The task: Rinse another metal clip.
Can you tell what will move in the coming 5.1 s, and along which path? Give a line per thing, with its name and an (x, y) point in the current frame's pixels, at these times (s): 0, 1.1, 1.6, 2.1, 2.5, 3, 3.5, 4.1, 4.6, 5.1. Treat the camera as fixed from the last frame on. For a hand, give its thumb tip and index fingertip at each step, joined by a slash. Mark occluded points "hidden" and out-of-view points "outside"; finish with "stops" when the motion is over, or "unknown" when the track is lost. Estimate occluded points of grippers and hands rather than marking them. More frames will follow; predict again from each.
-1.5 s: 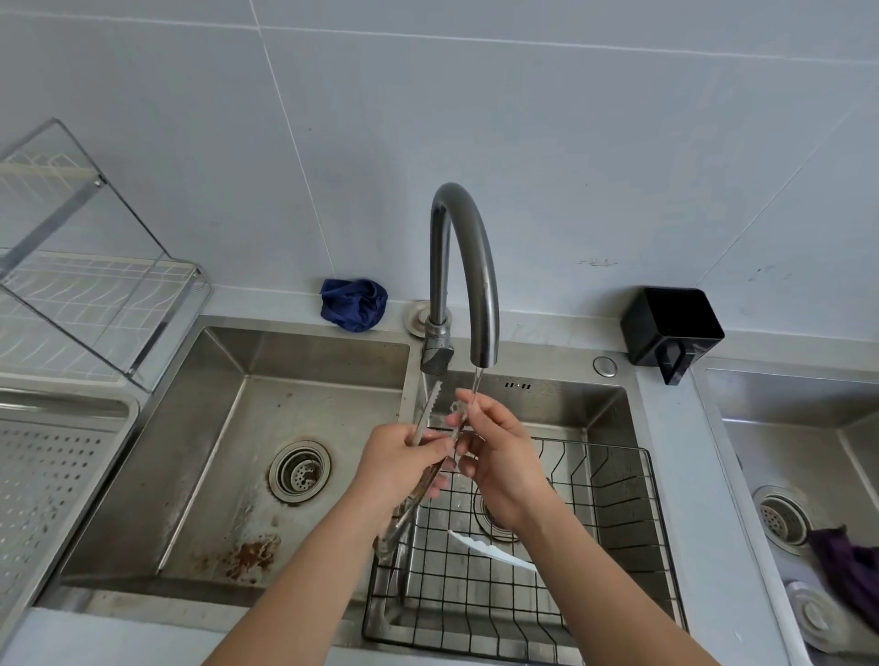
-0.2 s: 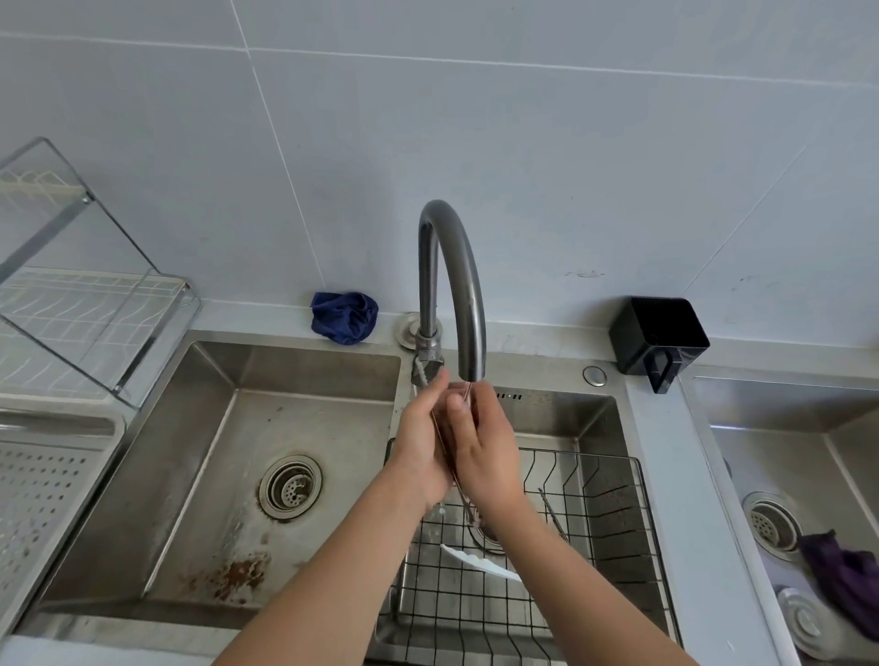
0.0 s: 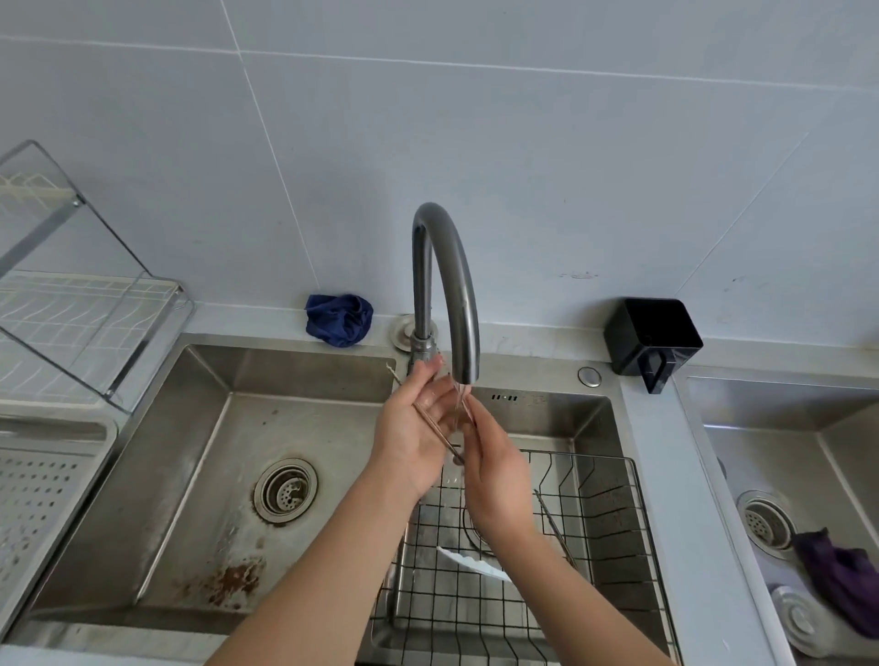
metal tongs: (448, 442) (416, 413) (433, 409) (458, 449) (454, 431) (474, 448) (492, 551) (480, 544) stops
left hand: (433, 364)/(449, 367) (400, 349)/(405, 362) (445, 388)/(444, 388) (482, 400)/(487, 402) (458, 359)/(459, 375) (422, 450)/(413, 428) (419, 568)/(405, 507) (410, 561)/(406, 512) stops
right hand: (467, 425)/(466, 398) (419, 396)/(433, 432) (435, 426)/(427, 398) (449, 477)/(452, 429) (441, 446)/(445, 430) (445, 433)/(465, 398) (479, 538)/(508, 494) (456, 460)/(460, 462) (427, 360)/(440, 376) (443, 369)/(445, 370)

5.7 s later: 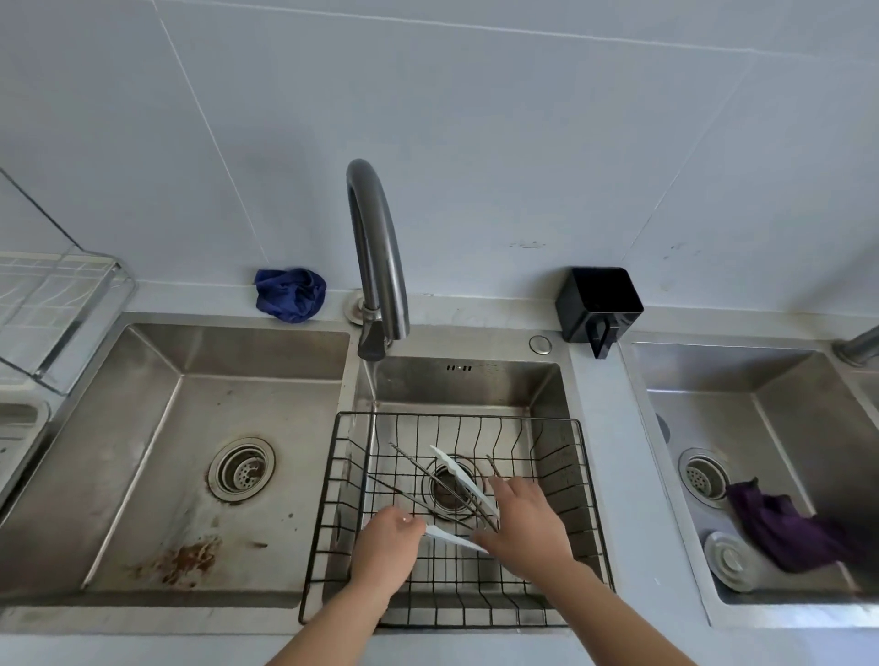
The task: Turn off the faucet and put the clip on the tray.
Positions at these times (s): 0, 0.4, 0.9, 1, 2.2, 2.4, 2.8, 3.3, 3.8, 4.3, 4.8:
metal tongs: (433, 500) (425, 500) (418, 508) (419, 508) (194, 554) (36, 622) outside outside outside outside outside
white-tipped tongs: (474, 519) (484, 507) (504, 497) (504, 496) (330, 551) (160, 618) outside outside outside outside outside
left hand: (417, 519)/(420, 525) (378, 506)/(395, 517) (393, 490)/(396, 511) (389, 493)/(394, 512) (154, 546)/(171, 550) outside/(21, 611) outside outside outside outside outside
right hand: (469, 528)/(488, 478) (493, 532)/(493, 487) (504, 534)/(509, 488) (500, 530)/(506, 486) (360, 536)/(378, 460) (262, 571)/(284, 482) outside/(42, 567) outside outside outside outside

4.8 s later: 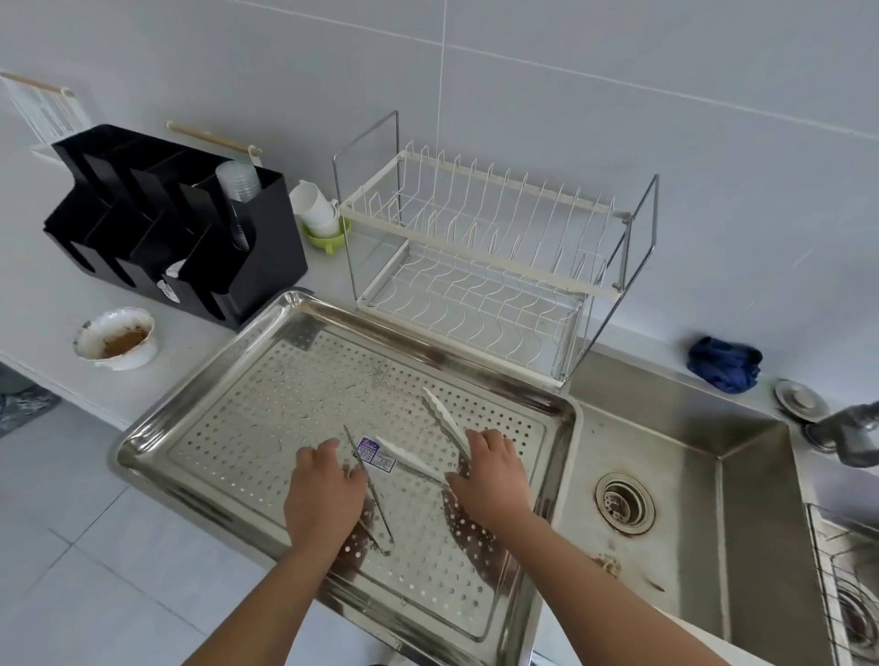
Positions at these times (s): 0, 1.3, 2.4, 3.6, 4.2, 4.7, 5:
metal tongs: outside outside outside outside (825, 587) (620, 566) (522, 525)
left hand: (356, 468)/(333, 442) (677, 539)/(661, 477) outside outside/(856, 563) (762, 623)/(718, 562) (499, 617)/(457, 559) (407, 583)/(370, 535)
right hand: (448, 470)/(467, 430) (732, 563)/(761, 523) outside outside (866, 631)/(870, 585) (616, 608)/(649, 580) (499, 559)/(538, 534)

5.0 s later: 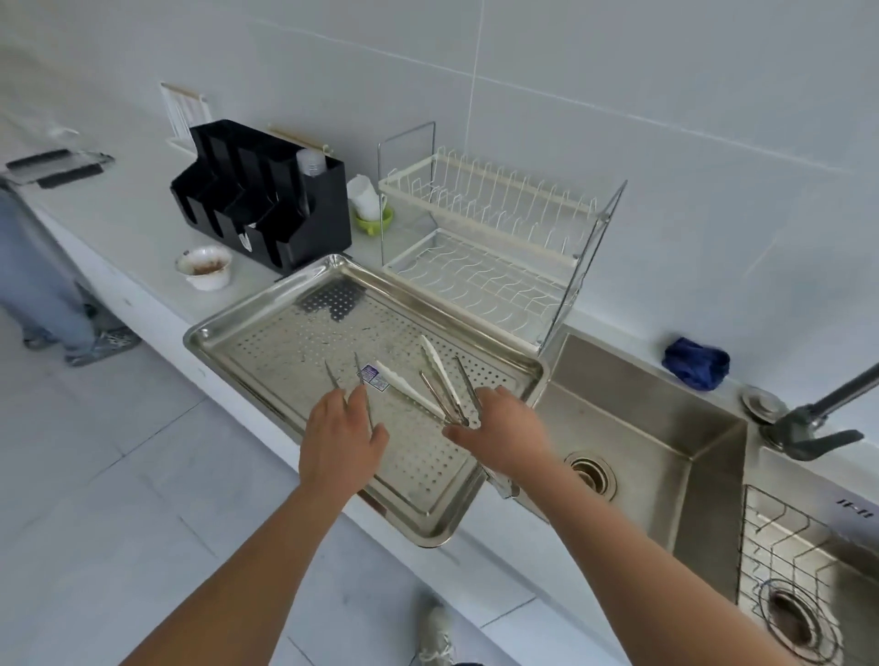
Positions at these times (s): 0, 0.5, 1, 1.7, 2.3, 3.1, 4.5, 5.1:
metal tongs: (352, 395) (352, 395) (331, 382) (325, 371) (308, 351) (309, 346) stops
metal tongs: (472, 427) (424, 394) (390, 405) (372, 404) (343, 372) stops
white-tipped tongs: (426, 387) (426, 387) (426, 387) (426, 387) (426, 387) (426, 387) (411, 399) (382, 397)
left hand: (374, 438)/(355, 402) (378, 387)/(343, 363) (343, 384)/(341, 343) (330, 373)/(334, 332) (318, 350)/(315, 330) (321, 350)/(320, 319) (298, 338)/(313, 326) (309, 336)/(316, 323)
right hand: (442, 425)/(477, 418) (403, 398)/(429, 381) (374, 412)/(413, 390) (359, 410)/(385, 406) (335, 375)/(372, 364) (334, 365)/(370, 371) (389, 400)/(431, 409) (359, 389)/(424, 400)

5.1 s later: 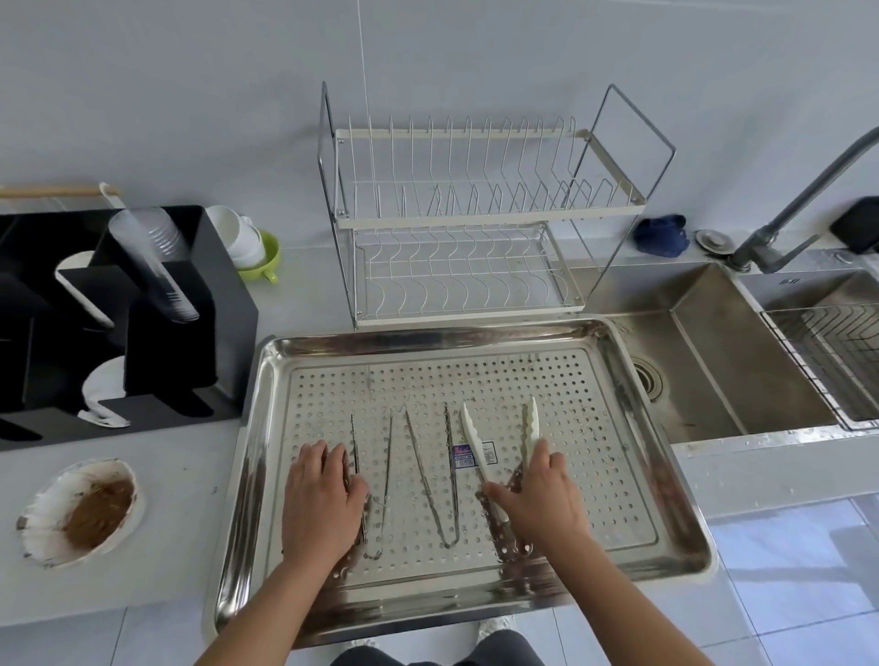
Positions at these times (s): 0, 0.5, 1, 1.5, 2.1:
left hand: (359, 474)/(338, 449) (388, 476)/(346, 437) (391, 484)/(348, 440) (389, 480)/(347, 439) (385, 480)/(348, 441)
right hand: (480, 483)/(542, 437) (457, 484)/(455, 481) (453, 487)/(453, 484) (493, 486)/(523, 449) (495, 483)/(527, 451)

